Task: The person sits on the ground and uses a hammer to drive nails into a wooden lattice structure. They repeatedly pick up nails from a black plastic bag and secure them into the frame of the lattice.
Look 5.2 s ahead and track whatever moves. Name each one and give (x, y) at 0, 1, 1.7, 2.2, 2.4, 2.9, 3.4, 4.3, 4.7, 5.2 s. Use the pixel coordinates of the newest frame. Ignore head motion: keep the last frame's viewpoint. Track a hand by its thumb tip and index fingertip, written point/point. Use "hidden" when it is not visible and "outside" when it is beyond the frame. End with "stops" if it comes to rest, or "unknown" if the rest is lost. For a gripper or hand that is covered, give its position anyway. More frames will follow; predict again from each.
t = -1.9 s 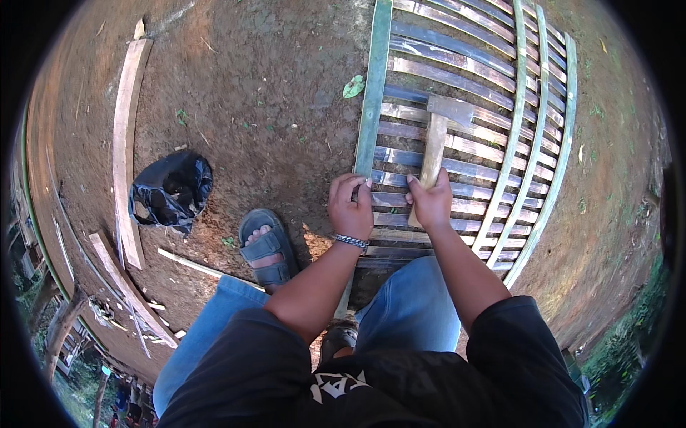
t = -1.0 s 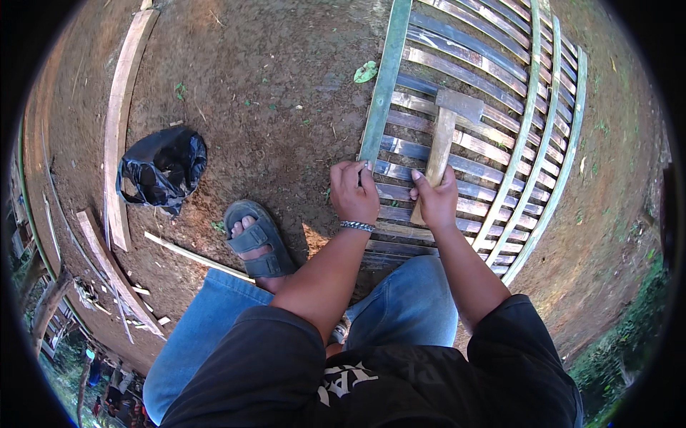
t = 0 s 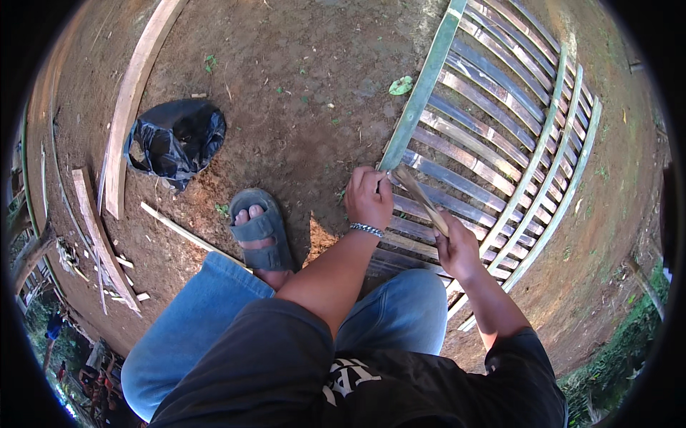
hatchet with wooden handle: (420, 196) (436, 181) (452, 203) (419, 208) (411, 212) (412, 206) (459, 229) (433, 217) (426, 153) (426, 156)
left hand: (383, 179)/(381, 175) (383, 178)/(382, 172) (423, 101)/(439, 78) (441, 103)/(459, 84) stops
right hand: (437, 232)/(440, 209) (439, 222)/(444, 199) (439, 238)/(445, 220) (434, 242)/(437, 218) (434, 242)/(434, 212) (438, 240)/(437, 210) (440, 238)/(444, 215) (435, 235)/(437, 216) (414, 191)/(418, 176) (404, 195)/(416, 178)

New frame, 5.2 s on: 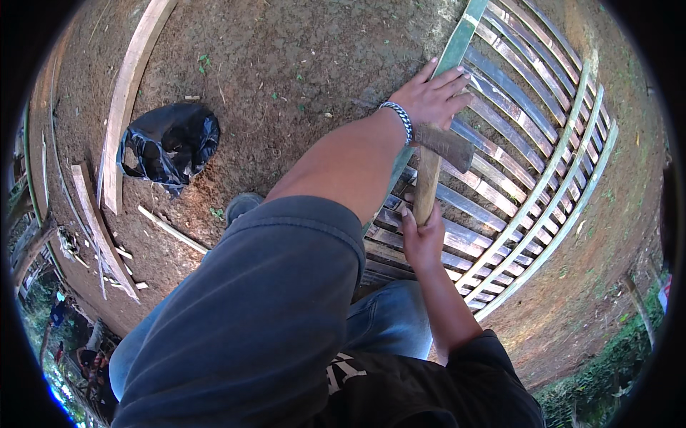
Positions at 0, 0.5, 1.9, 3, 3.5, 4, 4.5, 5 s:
hatchet with wooden handle: (429, 171) (432, 180) (438, 213) (449, 205) (453, 172) (443, 171) (450, 168) (450, 163)
left hand: (446, 114)/(469, 94) (443, 113)/(465, 95) (445, 112)/(464, 94) (448, 112)/(465, 93) (366, 166)/(348, 139) (360, 192)/(330, 173) (373, 197)/(354, 177) (373, 198)/(371, 184)
right hand: (402, 211)/(416, 193) (412, 219)/(436, 197) (424, 239)/(438, 222) (428, 235)/(442, 214) (419, 215)/(450, 192) (419, 219)/(447, 193) (421, 215)/(450, 192) (424, 210)/(451, 186)

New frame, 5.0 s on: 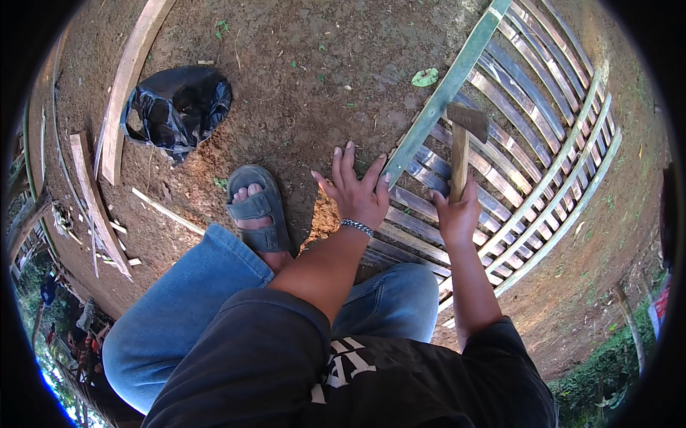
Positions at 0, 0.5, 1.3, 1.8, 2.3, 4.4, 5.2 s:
hatchet with wooden handle: (461, 149) (456, 152) (428, 189) (466, 212) (417, 191) (471, 155) (470, 151)
left hand: (384, 177)/(382, 163) (384, 176)/(382, 166) (383, 176)/(381, 171) (382, 177)/(381, 174) (384, 177)/(383, 173) (173, 106)/(165, 103) (162, 84)/(153, 84)
right hand: (433, 193)/(461, 172) (432, 197)/(456, 177) (434, 225)/(441, 209) (442, 230)/(449, 208) (436, 228)/(437, 211) (434, 170)/(439, 166) (437, 171)/(441, 168)

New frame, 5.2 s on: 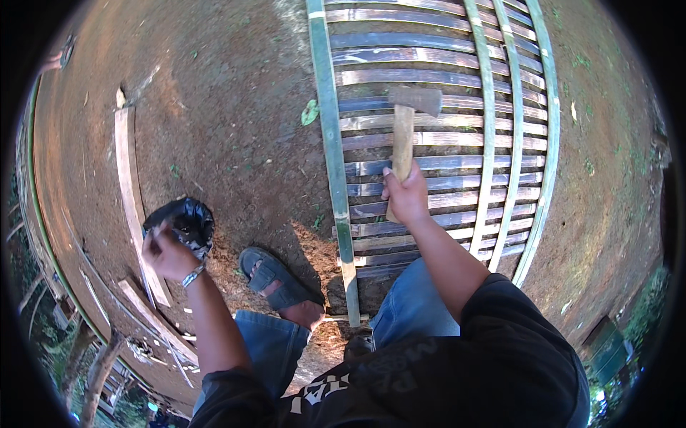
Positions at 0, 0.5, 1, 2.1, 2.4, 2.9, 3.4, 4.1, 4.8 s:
hatchet with wooden handle: (404, 133) (412, 130) (410, 129) (396, 141) (395, 169) (398, 178) (391, 191) (396, 172) (390, 181)
left hand: (160, 226)/(156, 228) (336, 195)/(329, 185) (345, 179)/(341, 173) (347, 175)/(344, 174) stops
right hand: (386, 170)/(392, 164) (390, 169)/(396, 162) (391, 171)/(397, 163) (392, 187)/(396, 176) (404, 210)/(406, 191) (416, 216)/(415, 190) (411, 225)/(406, 201) (418, 216)/(420, 194) (408, 223)/(409, 199)

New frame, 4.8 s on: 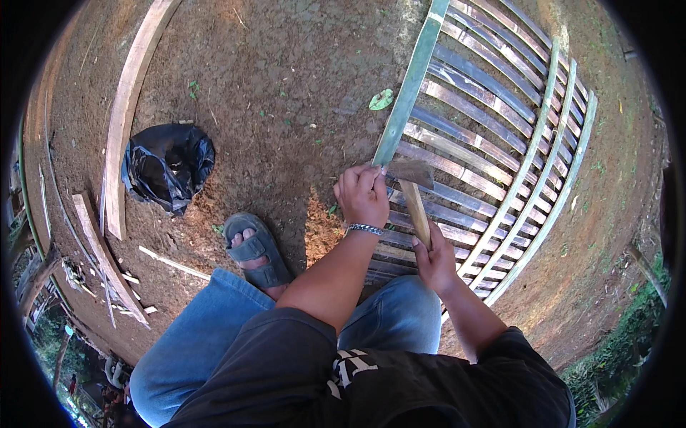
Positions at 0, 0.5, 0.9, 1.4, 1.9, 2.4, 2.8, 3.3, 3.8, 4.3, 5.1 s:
hatchet with wooden handle: (413, 196) (407, 197) (415, 198) (409, 196) (413, 200) (422, 199) (408, 199) (444, 167) (447, 151) (440, 205) (414, 199)
left hand: (380, 173)/(377, 173) (379, 174)/(377, 174) (379, 174)/(377, 173) (379, 177)/(378, 174) (379, 176)/(377, 172) (382, 174)/(378, 170) (380, 177)/(377, 171) (371, 181)/(368, 167) (370, 183)/(357, 162) (370, 185)/(368, 170) (372, 190)/(370, 170)
right hand: (415, 241)/(423, 219) (418, 237)/(424, 214) (420, 237)/(425, 214) (420, 236)/(424, 212) (416, 235)/(417, 213) (416, 233)/(421, 210) (417, 236)/(419, 214) (420, 210)/(424, 198) (420, 188)/(425, 181) (427, 229)/(431, 209) (418, 232)/(421, 215)

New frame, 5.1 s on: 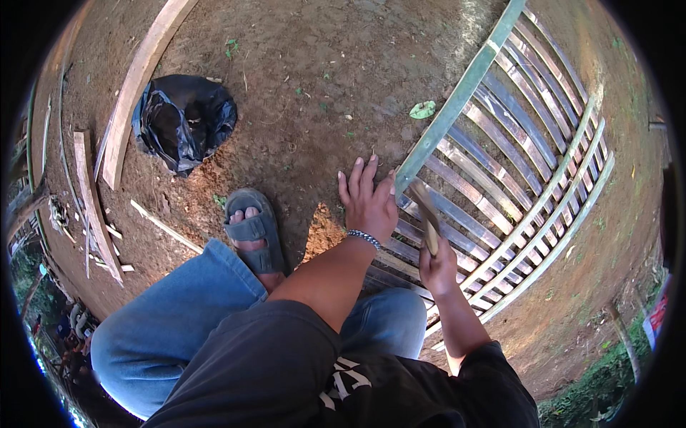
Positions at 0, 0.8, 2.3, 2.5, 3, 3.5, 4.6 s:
hatchet with wooden handle: (427, 214) (428, 206) (483, 211) (482, 207) (486, 199) (487, 206) (489, 208)
left hand: (389, 195)/(391, 175) (390, 193)/(393, 174) (383, 197)/(381, 180) (384, 193)/(382, 174) (387, 182)/(385, 166) (183, 103)/(176, 100) (202, 109)/(195, 103)
right hand: (423, 247)/(430, 231) (431, 241)/(435, 227) (446, 225)/(451, 227) (446, 223)/(449, 224) (452, 210)/(454, 211) (454, 212)/(455, 211) (457, 213)/(459, 212)

